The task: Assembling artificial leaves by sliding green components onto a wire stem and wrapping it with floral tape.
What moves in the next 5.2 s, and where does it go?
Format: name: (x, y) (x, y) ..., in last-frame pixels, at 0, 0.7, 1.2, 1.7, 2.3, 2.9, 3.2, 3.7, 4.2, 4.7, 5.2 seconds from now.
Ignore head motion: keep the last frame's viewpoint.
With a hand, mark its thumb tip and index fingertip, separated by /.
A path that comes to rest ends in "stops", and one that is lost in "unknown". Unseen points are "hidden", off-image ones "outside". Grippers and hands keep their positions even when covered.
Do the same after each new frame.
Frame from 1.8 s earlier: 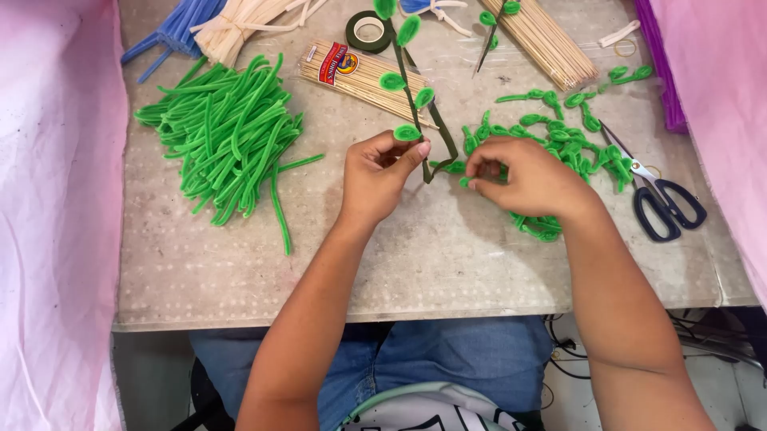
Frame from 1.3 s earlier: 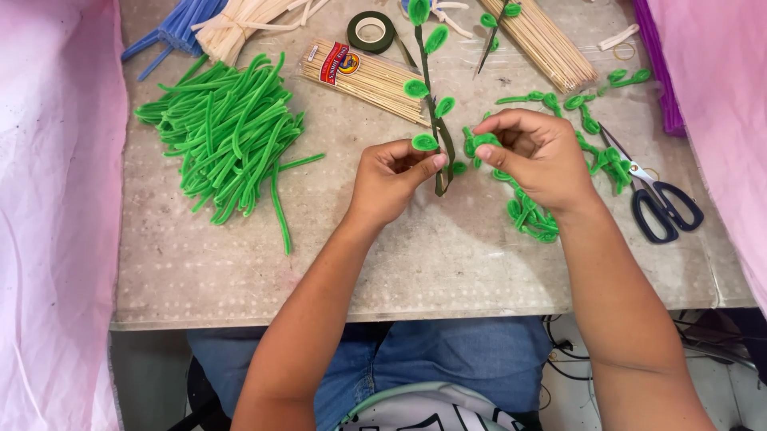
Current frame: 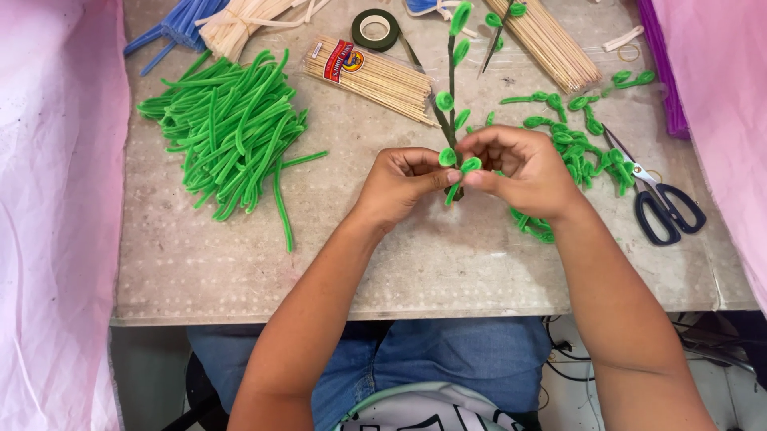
tape-wrapped stem with green leaves: (452, 105) (434, 110) (430, 116) (432, 114) (435, 110) (402, 93) (397, 91) (422, 101) (428, 105) (428, 105) (416, 105)
green pipe-cleaner leaf: (466, 171) (467, 164) (462, 166) (464, 169) (464, 168) (554, 108) hidden hidden hidden hidden hidden
green pipe-cleaner leaf: hidden hidden hidden hidden hidden (506, 170) (511, 170) (484, 149) (456, 168) (456, 160) (453, 160)
left hand: (464, 177)/(459, 166) (456, 167)/(450, 159) (453, 170)/(449, 164) (455, 170)/(450, 168) (454, 168)/(451, 167) (431, 152)/(429, 150) (429, 145)/(425, 146) (441, 162)/(436, 160) (448, 165)/(443, 162) stops
right hand: (464, 181)/(460, 148) (464, 169)/(461, 151) (461, 173)/(458, 148) (458, 183)/(458, 160) (462, 173)/(468, 156) (561, 111)/(553, 94) (506, 180)/(503, 166) (488, 149)/(488, 130) (456, 160)/(462, 149) (458, 148)/(463, 145) (456, 149)/(462, 145)

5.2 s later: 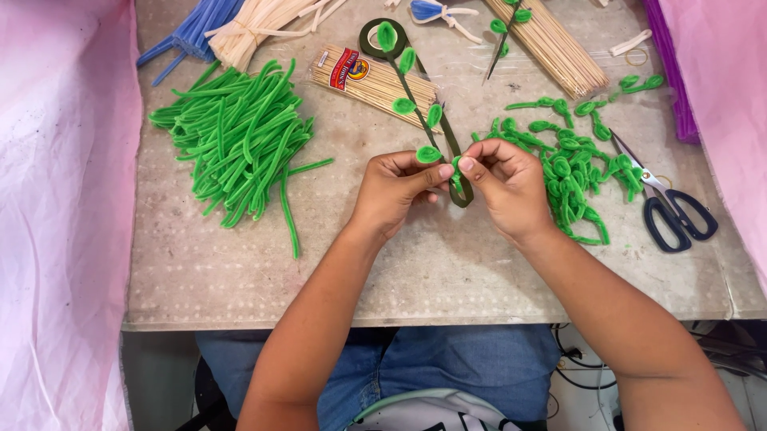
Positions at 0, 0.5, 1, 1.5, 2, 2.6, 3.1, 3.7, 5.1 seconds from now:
tape-wrapped stem with green leaves: (419, 115) (423, 115) (392, 108) (396, 111) (405, 114) (388, 118) (383, 119) (372, 129) (391, 126)
dark green floral tape roll: (382, 40) (382, 40) (382, 40) (382, 40) (386, 45) (389, 45) (389, 45) (389, 45) (398, 49)
green pipe-cleaner leaf: (457, 170) (455, 172) (435, 153) (437, 151) (446, 163) (445, 160) (437, 156) (427, 159) (442, 172)
left hand: (450, 168)/(444, 165) (450, 172)/(442, 167) (434, 156)/(424, 149) (437, 154)/(428, 146) (447, 165)/(437, 156) (449, 165)/(439, 154) (439, 162)/(434, 151) (434, 166)/(424, 159) (445, 180)/(438, 170)
right hand: (460, 158)/(466, 154) (457, 163)/(464, 158) (447, 185)/(446, 184) (447, 174)/(448, 176) (452, 180)/(449, 192) (441, 178)/(445, 181) (440, 181)/(445, 187) (437, 182)/(438, 187) (442, 190)/(457, 214)

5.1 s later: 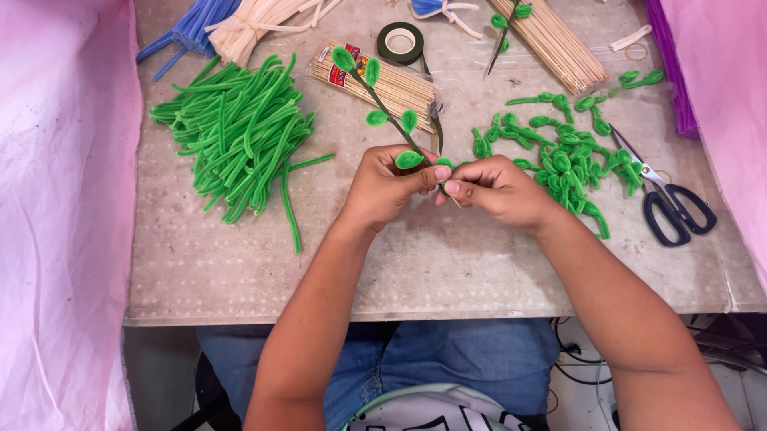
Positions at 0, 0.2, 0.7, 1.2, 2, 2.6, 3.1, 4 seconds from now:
tape-wrapped stem with green leaves: (393, 120) (404, 126) (402, 132) (404, 124) (416, 103) (404, 104) (415, 92) (402, 112)
dark green floral tape roll: (400, 43) (399, 43) (412, 53) stops
green pipe-cleaner leaf: (445, 165) (448, 172) (449, 182) (452, 172) (448, 156) (429, 156) hidden hidden
left hand: (447, 174)/(440, 164) (449, 181)/(441, 170) (453, 191)/(450, 179) (457, 184)/(452, 169) (452, 168)/(445, 154) (452, 161)/(449, 162) (456, 157)/(453, 143) (449, 161)/(447, 155)
right hand: (443, 184)/(458, 208) (452, 185)/(458, 191) (454, 206)/(453, 216) (453, 199)/(455, 206) (449, 177)/(446, 187) (457, 167)/(456, 176) stops

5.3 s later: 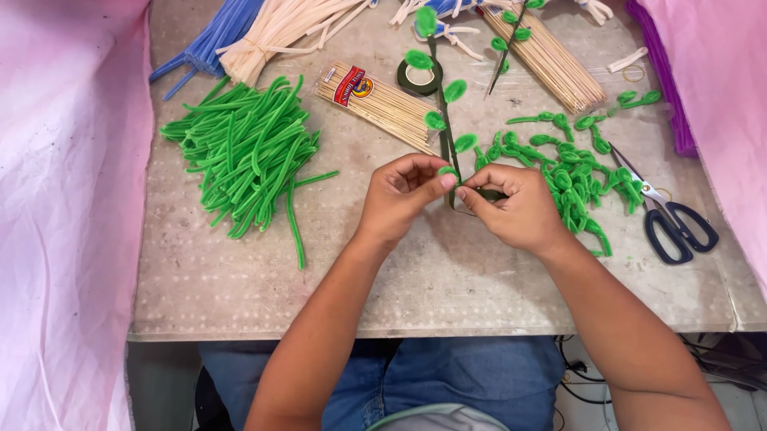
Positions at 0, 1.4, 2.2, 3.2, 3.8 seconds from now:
tape-wrapped stem with green leaves: (442, 105) (433, 114) (406, 124) (399, 106) (398, 116)
green pipe-cleaner leaf: (447, 174) (463, 160) (450, 170) (431, 155) (441, 164)
left hand: (456, 178)/(447, 162) (469, 189)/(457, 166) (444, 175)/(447, 170) (457, 164)/(465, 162) (465, 178)/(458, 173)
right hand: (458, 189)/(461, 187) (464, 182)/(470, 185) (466, 197)/(466, 210) (463, 185)/(461, 185) (467, 184)/(462, 181)

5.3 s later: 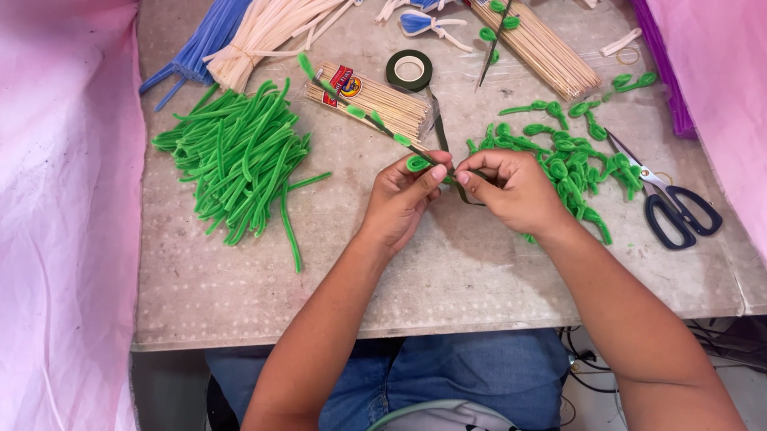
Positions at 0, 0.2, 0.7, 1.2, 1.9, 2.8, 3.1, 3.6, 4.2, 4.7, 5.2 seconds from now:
tape-wrapped stem with green leaves: (376, 125) (380, 131) (359, 134) (357, 132) (372, 133) (376, 136) (378, 137) (378, 136) (375, 137) (375, 142) (369, 139)
dark-handled scissors: (663, 190) (663, 190) (661, 189) (661, 197) (513, 251) (505, 253) (505, 252) (507, 255) (616, 217) (648, 214) (644, 217)
green pipe-cleaner leaf: (417, 164) (416, 161) (403, 158) (400, 158) (409, 165) (412, 171) (413, 172) (413, 173) (411, 174) stops
left hand: (444, 169)/(446, 154) (441, 170)/(426, 143) (430, 165)/(413, 140) (426, 164)/(412, 141) (434, 174)/(420, 151) (437, 179)/(426, 160) (439, 181)/(429, 160) (440, 181)/(429, 160) (438, 181)/(426, 161) stops
right hand: (459, 176)/(452, 175) (455, 177)/(448, 175) (669, 220)/(686, 200) (662, 239)/(678, 219) (529, 293)/(514, 284) (506, 277)/(517, 289) (505, 278)/(524, 291) (506, 278)/(522, 291) (602, 242)/(612, 238) (631, 241)/(655, 214) (445, 189)/(444, 184)

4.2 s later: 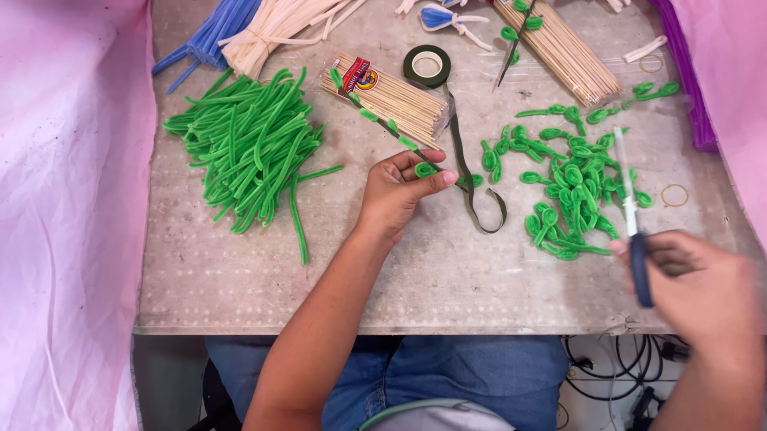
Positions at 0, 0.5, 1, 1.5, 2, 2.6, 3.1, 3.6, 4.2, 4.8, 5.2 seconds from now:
tape-wrapped stem with green leaves: (392, 131) (391, 135) (386, 132) (379, 133) (382, 138) (381, 130) (375, 136) (454, 100) (516, 90) (537, 104) (479, 106)
dark-handled scissors: (632, 225) (664, 224) stops
green pipe-cleaner leaf: (425, 170) (422, 171) (422, 171) (421, 169) (420, 168) (435, 165) (424, 172) (462, 165) (500, 140) (481, 160) (472, 183)
left hand: (453, 179)/(441, 158) (454, 176)/(438, 157) (450, 180)/(436, 160) (453, 170)/(437, 153) (451, 165)/(436, 154) (455, 171)/(445, 161) (463, 183)/(443, 133) (463, 190)/(452, 131) (331, 154)/(359, 174) (329, 152)/(350, 168) (469, 196)/(471, 181)
right hand: (616, 250)/(625, 246) (645, 250)/(671, 224) (461, 188)/(460, 182) (466, 178)/(461, 189) (461, 174)/(468, 173) (461, 176)/(463, 179) (466, 189)/(470, 183) (463, 203)/(480, 186) (492, 188)/(484, 172) (465, 206)/(465, 202) (454, 211)/(448, 221)

